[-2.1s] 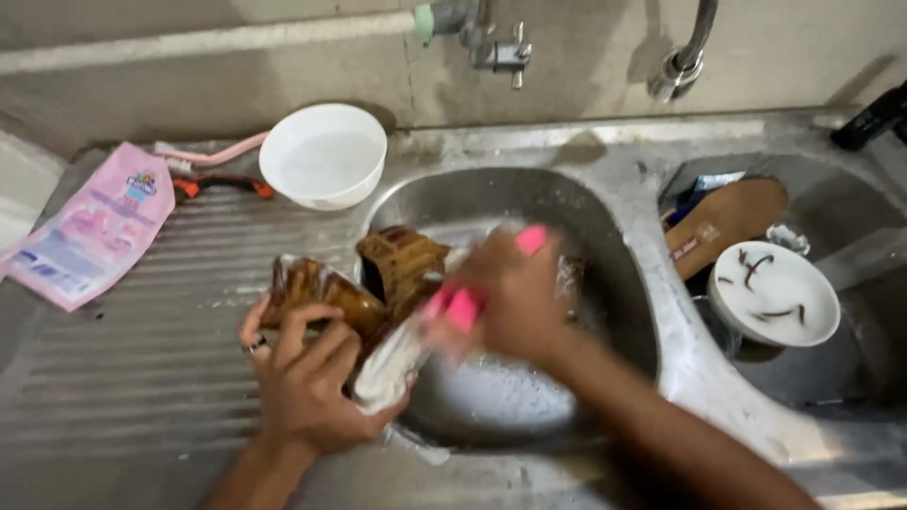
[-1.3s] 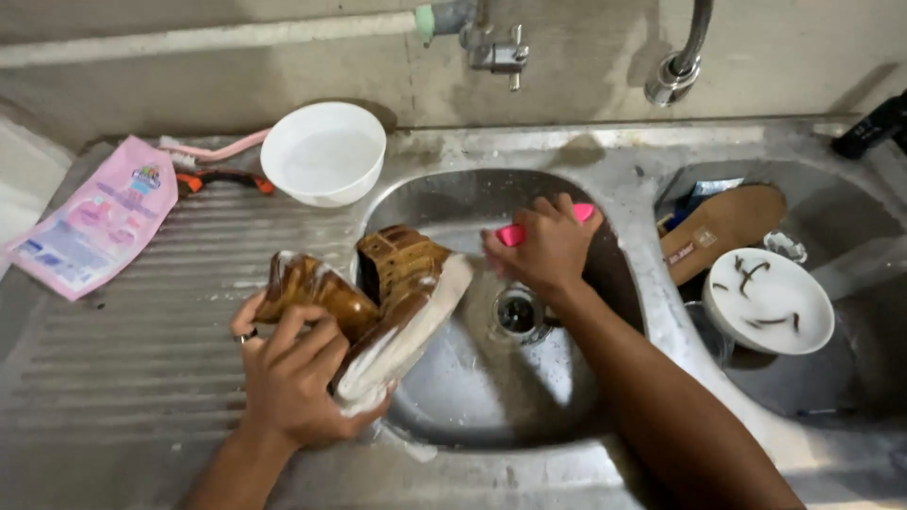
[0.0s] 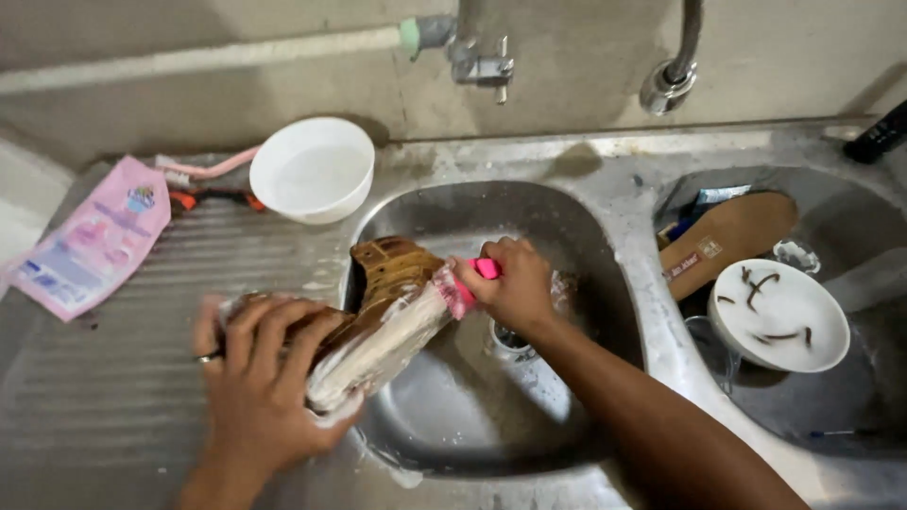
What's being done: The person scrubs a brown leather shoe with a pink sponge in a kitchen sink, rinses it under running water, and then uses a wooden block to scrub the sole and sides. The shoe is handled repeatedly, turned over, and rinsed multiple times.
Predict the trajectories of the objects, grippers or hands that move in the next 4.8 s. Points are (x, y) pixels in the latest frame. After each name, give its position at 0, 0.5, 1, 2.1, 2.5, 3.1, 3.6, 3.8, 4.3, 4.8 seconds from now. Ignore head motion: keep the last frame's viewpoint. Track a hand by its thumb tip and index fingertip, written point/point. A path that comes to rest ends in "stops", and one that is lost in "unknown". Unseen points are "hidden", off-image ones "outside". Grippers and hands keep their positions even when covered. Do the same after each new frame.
brown leather boot: (376, 315) (412, 305) (421, 311) (484, 287) (529, 256) (512, 267) (510, 271) (519, 269) (534, 269) (529, 265)
pink scrub brush: (479, 280) (507, 264) (539, 246) (602, 220) (656, 208) (605, 226) (628, 227) (632, 236) (705, 199) (608, 254)
left hand: (366, 382)/(338, 320) (414, 362)/(441, 302) (418, 370)/(417, 333) (474, 373)/(462, 327) (520, 365)/(486, 301) (552, 302)/(455, 199) (532, 332)/(523, 237) (540, 333)/(534, 228) (546, 335)/(562, 248) (563, 328)/(569, 230)
right hand: (455, 263)/(494, 281) (484, 255)/(509, 259) (487, 254)/(511, 250) (604, 184)/(629, 225) (683, 164)/(666, 180) (613, 195)/(629, 230) (567, 236)/(607, 234) (582, 236)/(618, 244) (631, 201)/(671, 201) (601, 211)/(619, 252)

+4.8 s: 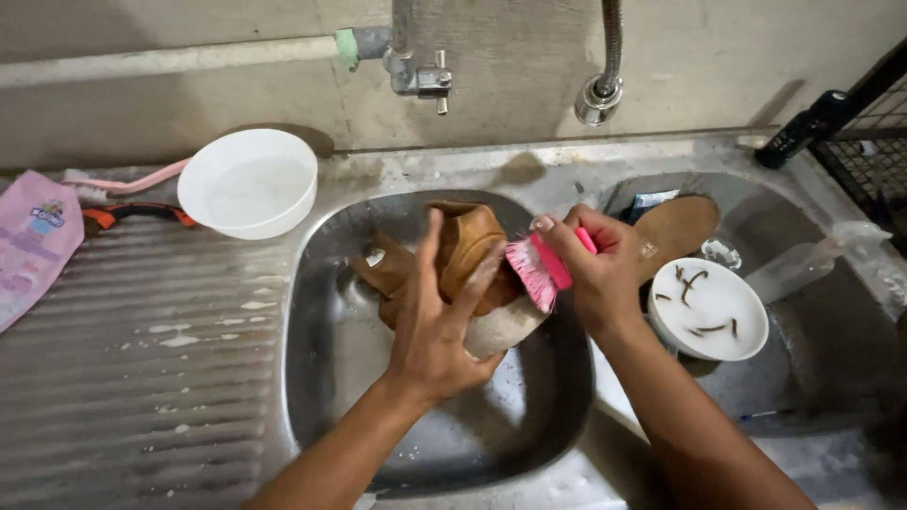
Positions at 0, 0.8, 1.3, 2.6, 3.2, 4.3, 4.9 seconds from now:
brown leather boot: (471, 279) (437, 269) (439, 273) (440, 283) (397, 325) (356, 312) (343, 306)
pink scrub brush: (547, 265) (589, 261) (591, 231) (563, 252) (502, 334) (435, 310) (494, 356)
left hand: (507, 340)/(505, 244) (490, 317)/(472, 246) (471, 320)/(423, 238) (463, 344)/(407, 264) (444, 396)/(421, 324) (387, 379)/(344, 320) (360, 357)/(303, 298)
right hand: (539, 223)/(558, 262) (524, 264)/(564, 272) (534, 222)/(579, 245) (542, 232)/(578, 255) (488, 299)/(518, 324) (418, 301)/(448, 309) (494, 366)/(483, 347)

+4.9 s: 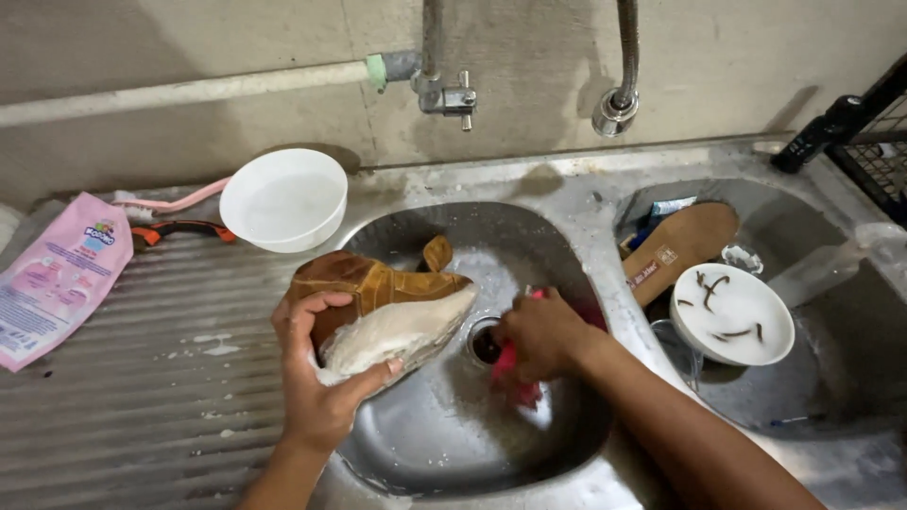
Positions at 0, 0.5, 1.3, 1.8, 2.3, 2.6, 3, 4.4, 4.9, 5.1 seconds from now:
brown leather boot: (380, 312) (394, 310) (422, 336) (413, 320) (398, 311) (377, 321) (424, 336) (348, 364) (413, 341) (447, 345)
pink scrub brush: (519, 361) (525, 393) stops
chrome flexible faucet sprayer: (614, 112) (614, 112) (372, 304) (456, 310) stops
left hand: (396, 360)/(343, 304) (408, 368)/(364, 306) (430, 372)/(373, 316) (433, 370)/(389, 306) (421, 372)/(384, 305) (393, 363)/(361, 292) (376, 346)/(347, 308) (255, 288)/(258, 276) (301, 318)/(307, 282) (336, 349)/(345, 296)
right hand: (519, 371)/(508, 352) (577, 167)/(625, 128) (363, 287)/(396, 241) (508, 131)/(497, 141) (472, 93)/(445, 127) (454, 130)/(449, 108) (489, 240)/(480, 231) (458, 440)/(433, 372) (538, 358)/(512, 307) (571, 332)/(548, 286)

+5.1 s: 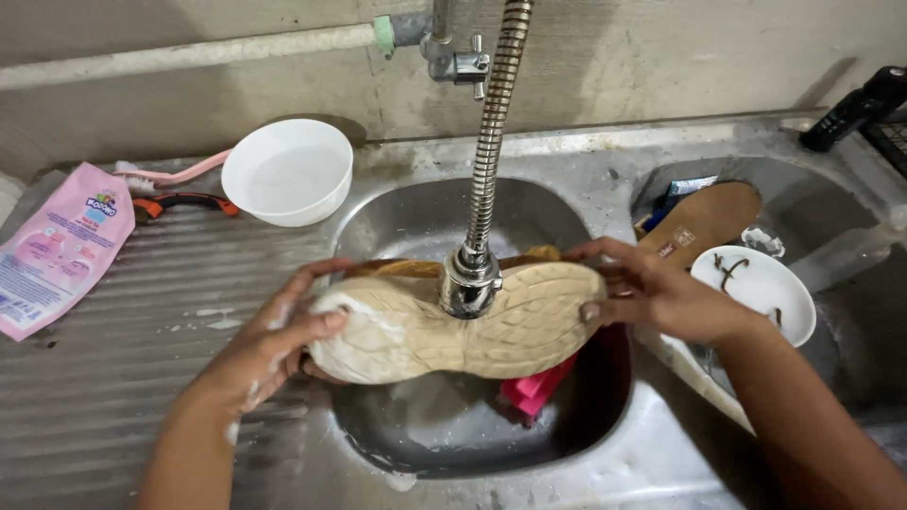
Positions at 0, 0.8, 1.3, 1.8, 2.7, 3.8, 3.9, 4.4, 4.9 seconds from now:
brown leather boot: (456, 322) (539, 289) (451, 308) (455, 299) (463, 335) (461, 329) (466, 324) (458, 314) (440, 285)
chrome flexible faucet sprayer: (469, 283) (469, 283) (465, 287) (550, 219) (433, 295) (473, 218) (489, 216) (462, 295) (491, 275)
left hand: (342, 323)/(351, 269) (509, 389)/(440, 320) (445, 360)/(427, 276) (442, 322)/(411, 286) (477, 350)/(427, 304) (456, 308)/(424, 311) (452, 304)/(416, 296) (423, 286)/(436, 293) (394, 286)/(426, 287)
right hand: (586, 310)/(562, 263) (606, 216)/(610, 201) (438, 246)/(446, 193) (533, 205)/(528, 185) (427, 295)/(433, 265) (467, 222)/(475, 199) (473, 219)/(491, 201) (459, 287)/(468, 268) (481, 269)/(485, 243)

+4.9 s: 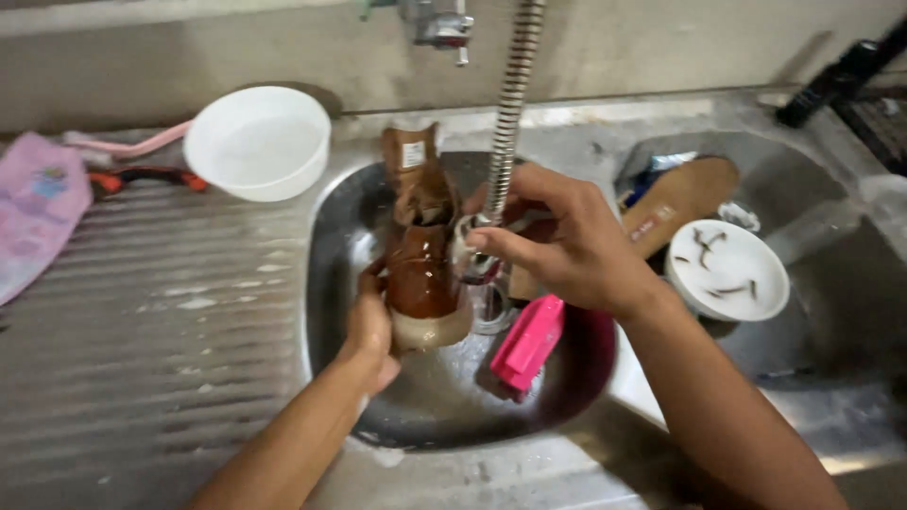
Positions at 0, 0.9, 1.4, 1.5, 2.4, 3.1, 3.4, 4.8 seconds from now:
brown leather boot: (425, 262) (418, 249) (409, 255) (412, 261) (419, 263) (428, 268) (427, 264) (399, 246)
chrome flexible faucet sprayer: (479, 248) (448, 250) (460, 240) (473, 224) (505, 212) (504, 207) (502, 216) (507, 221)
left hand: (377, 263)/(411, 264) (370, 248)/(424, 247) (388, 257)/(400, 289) (377, 259)/(401, 297) (365, 263)/(410, 290) (379, 267)/(431, 291) (377, 263)/(429, 287) (359, 283)/(344, 263)
right hand: (470, 239)/(475, 212) (447, 242)/(452, 213) (446, 229)/(460, 198) (458, 223)/(469, 194) (499, 208)/(506, 187) (497, 214)/(500, 192) (494, 218)/(501, 195) (498, 210)/(504, 179)

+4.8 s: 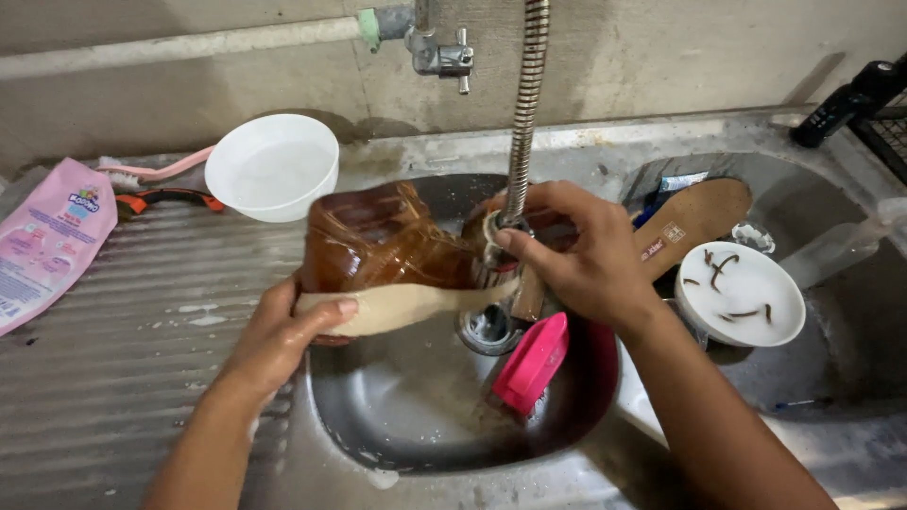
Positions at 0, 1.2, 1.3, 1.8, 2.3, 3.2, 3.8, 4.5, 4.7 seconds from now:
brown leather boot: (400, 266) (441, 294) (438, 296) (449, 300) (455, 290) (450, 293) (453, 294) (451, 308) (451, 309)
chrome flexible faucet sprayer: (502, 244) (460, 262) (452, 271) (455, 235) (541, 186) (534, 198) (548, 171) (456, 256) (444, 284)
left hand: (358, 303)/(346, 283) (378, 364)/(407, 279) (385, 363)/(406, 273) (383, 366)/(423, 277) (405, 384)/(423, 281) (404, 386)/(416, 281) (417, 392)/(421, 282) (421, 395)/(416, 295) (429, 397)/(415, 287)
right hand: (492, 233)/(499, 203) (462, 258)/(477, 221) (456, 264)/(479, 230) (453, 232)/(469, 204) (538, 187)/(556, 166) (527, 197)/(544, 174) (537, 177)/(546, 163) (456, 257)/(472, 236) (448, 271)/(460, 252)

